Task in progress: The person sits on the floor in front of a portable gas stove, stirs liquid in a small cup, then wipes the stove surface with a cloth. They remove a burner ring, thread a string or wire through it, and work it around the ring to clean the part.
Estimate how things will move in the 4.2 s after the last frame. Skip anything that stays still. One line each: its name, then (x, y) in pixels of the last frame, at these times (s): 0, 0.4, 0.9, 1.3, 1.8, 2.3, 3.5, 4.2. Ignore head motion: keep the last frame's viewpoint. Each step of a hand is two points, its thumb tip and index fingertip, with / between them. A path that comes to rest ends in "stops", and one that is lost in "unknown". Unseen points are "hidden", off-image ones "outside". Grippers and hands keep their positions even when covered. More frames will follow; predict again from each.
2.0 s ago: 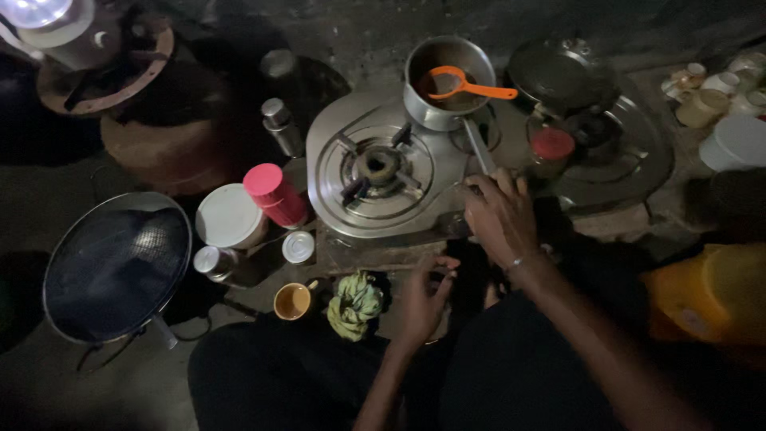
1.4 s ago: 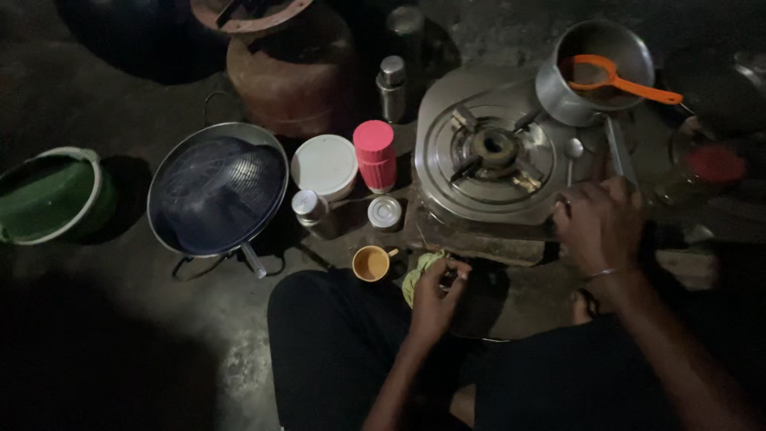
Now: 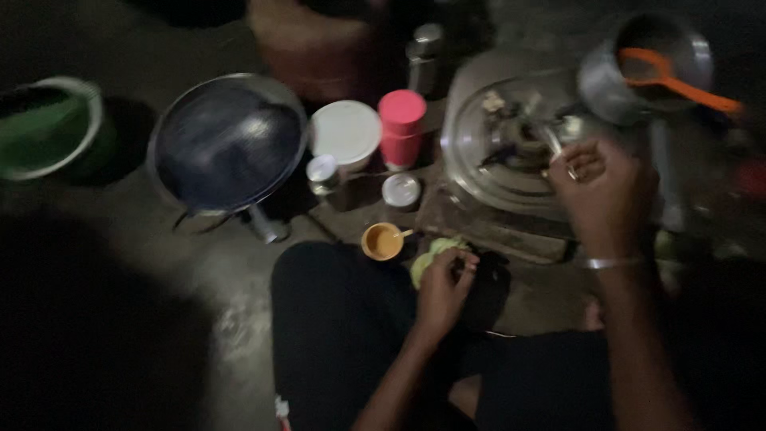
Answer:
small yellow cup: (382, 242) (382, 242) (376, 236) (381, 235) (450, 227) (471, 241) stops
small steel spoon: (559, 151) (407, 203) hidden hidden hidden hidden (513, 229) (493, 232)
left hand: (470, 266)/(470, 260) (444, 274)/(438, 265) (455, 276)/(447, 271) (457, 292)/(449, 291) (444, 285)/(407, 222) (482, 265)/(467, 217) stops
right hand: (559, 163)/(568, 162) (417, 189)/(423, 186) (381, 263)/(373, 214) (380, 258)/(378, 211) (447, 260)/(454, 193) (483, 264)/(491, 213) (508, 240)/(510, 228) (502, 238)/(507, 231)

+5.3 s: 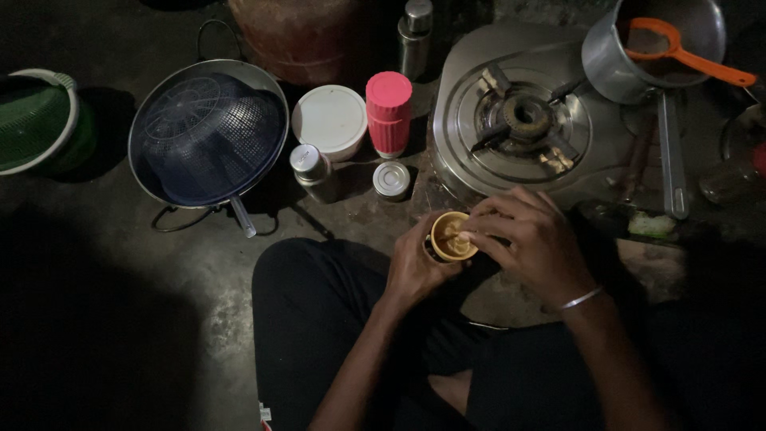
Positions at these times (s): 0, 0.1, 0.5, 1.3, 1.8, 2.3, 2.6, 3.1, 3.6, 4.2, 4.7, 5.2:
small steel spoon: (463, 235) (465, 230) (468, 243) (469, 218) (470, 228) (473, 233) (487, 229) (484, 231) (484, 233) (466, 242) (463, 241) (466, 230)
right hand: (468, 240)/(468, 227) (469, 235)/(474, 223) (476, 245)/(479, 233) (472, 221)/(481, 214) (472, 233)/(476, 222) (478, 238)/(485, 228) (499, 233)/(512, 231) (496, 234)/(513, 229) (490, 242)/(504, 234) (470, 245)/(482, 238) (467, 247)/(479, 240) (468, 233)/(480, 226)

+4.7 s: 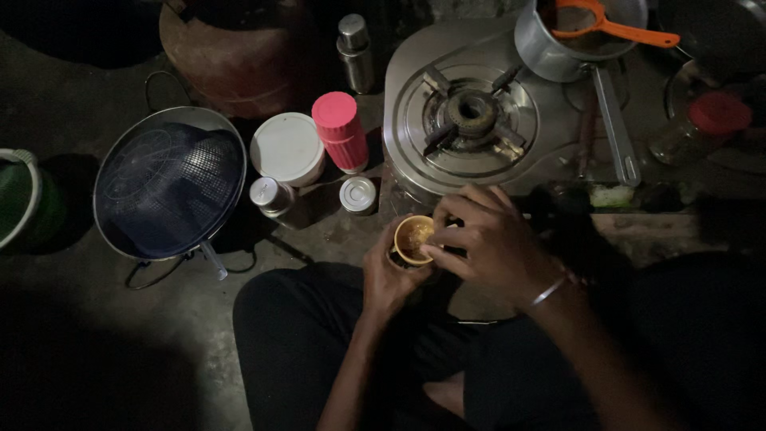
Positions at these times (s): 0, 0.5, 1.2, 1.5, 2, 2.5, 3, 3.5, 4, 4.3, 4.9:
small steel spoon: (424, 248) (426, 236) (432, 231) (433, 232) (433, 232) (436, 232) (435, 234) (437, 226) (438, 223) (444, 220) (436, 229)
right hand: (428, 253)/(439, 245) (426, 240)/(438, 231) (442, 233)/(454, 223) (439, 234)/(450, 225) (434, 233)/(447, 225) (444, 240)/(451, 230) (440, 247)/(444, 230) (444, 219)/(449, 214) (448, 206)/(454, 213) (454, 209)/(463, 208) (442, 232)/(454, 224)

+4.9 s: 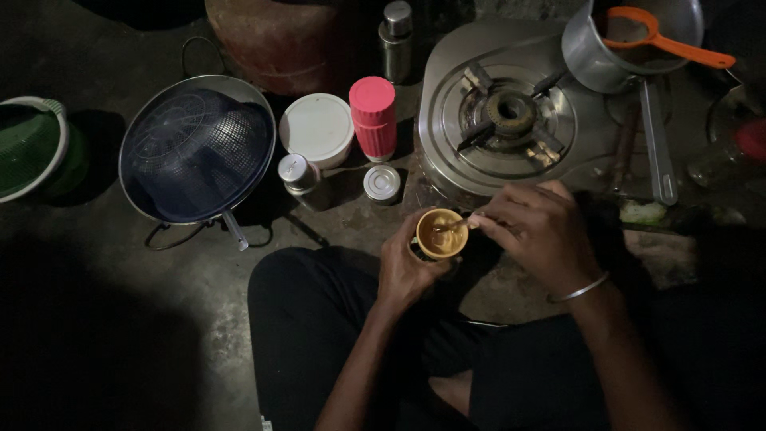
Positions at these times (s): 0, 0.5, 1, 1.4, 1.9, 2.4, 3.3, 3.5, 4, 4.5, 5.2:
small yellow cup: (440, 235) (436, 235) (428, 231) (412, 224) (365, 215) (350, 218) stops
small steel spoon: (461, 223) (463, 226) (442, 227) (425, 220) (378, 213) (359, 219) (374, 210) stops
yellow-green cloth: hidden hidden hidden (417, 271) (417, 271) (417, 271) (412, 259) (430, 248) (450, 294) (443, 270) (468, 251)
left hand: (456, 258)/(436, 208) (455, 257)/(432, 208) (443, 252)/(418, 206) (427, 247)/(400, 199) (377, 247)/(334, 220) (375, 254)/(359, 223) (378, 244)/(366, 232) (377, 239)/(361, 228) (433, 241)/(452, 243) (428, 241)/(440, 234) (441, 246)/(444, 242)
right hand: (474, 225)/(487, 219) (472, 209)/(481, 177) (437, 259)/(411, 200) (420, 254)/(403, 206) (371, 239)/(359, 196) (354, 240)/(342, 200) (424, 262)/(418, 251) (430, 279)/(423, 259) (433, 253)/(438, 240) (433, 271)/(433, 245) (469, 243)/(471, 223)

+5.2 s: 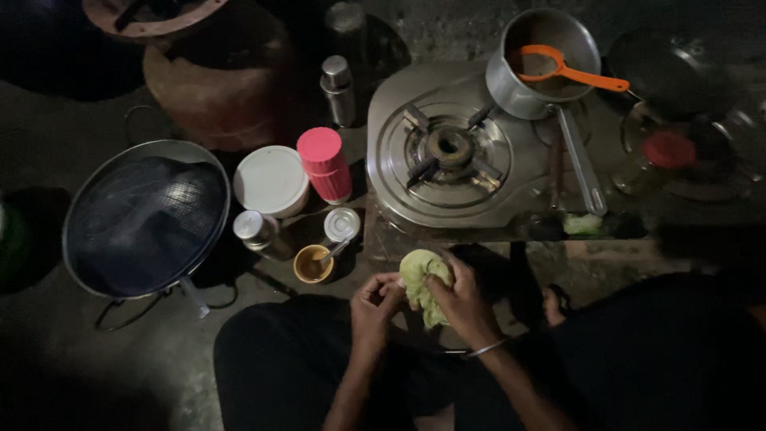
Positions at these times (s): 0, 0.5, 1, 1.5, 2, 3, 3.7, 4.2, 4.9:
yellow-green cloth: (426, 284) (479, 221) (383, 225) (493, 237) (377, 232) (390, 228) (427, 280) (437, 284) (437, 289)
left hand: (401, 282)/(404, 277) (376, 274)/(385, 268) (374, 272)/(382, 269) (371, 274)/(380, 271) (379, 270)/(387, 269) (378, 275)/(385, 271) (391, 268)/(392, 261) (416, 274)/(419, 270) (416, 280)/(426, 285)
right hand: (427, 276)/(427, 255) (466, 236)/(481, 207) (394, 229)/(382, 197) (495, 257)/(495, 208) (387, 245)/(384, 201) (404, 240)/(392, 201) (430, 295)/(426, 255) (437, 265)/(429, 259) (437, 267)/(430, 250)

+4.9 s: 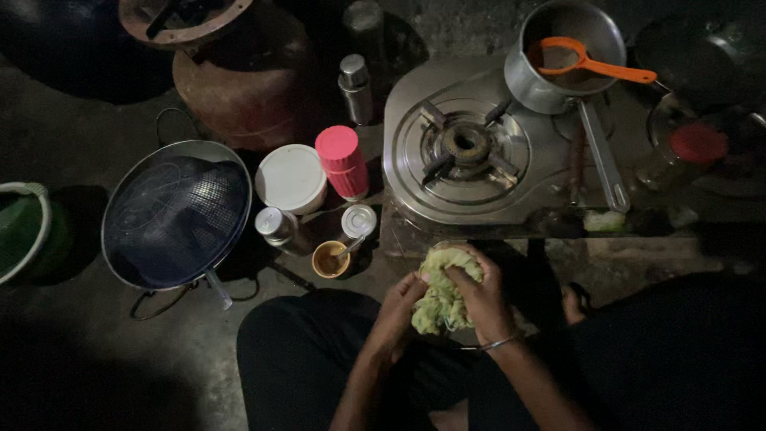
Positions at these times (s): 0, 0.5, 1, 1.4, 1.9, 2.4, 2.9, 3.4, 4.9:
yellow-green cloth: (445, 290) (439, 283) (527, 204) (514, 210) (422, 219) (395, 212) (445, 217) (436, 211) (454, 192)
left hand: (425, 280)/(435, 286) (418, 273)/(422, 263) (411, 268)/(421, 262) (404, 272)/(412, 265) (396, 275)/(404, 269) (376, 271)/(384, 266) (383, 270)/(391, 266) (391, 275)/(395, 270) (435, 260)/(425, 258)
right hand: (447, 269)/(440, 251) (432, 283)/(432, 254) (514, 230)/(519, 205) (510, 237)/(514, 197) (417, 256)/(403, 217) (395, 240)/(377, 218) (433, 257)/(424, 218) (421, 247)/(413, 209) (436, 229)/(432, 201)

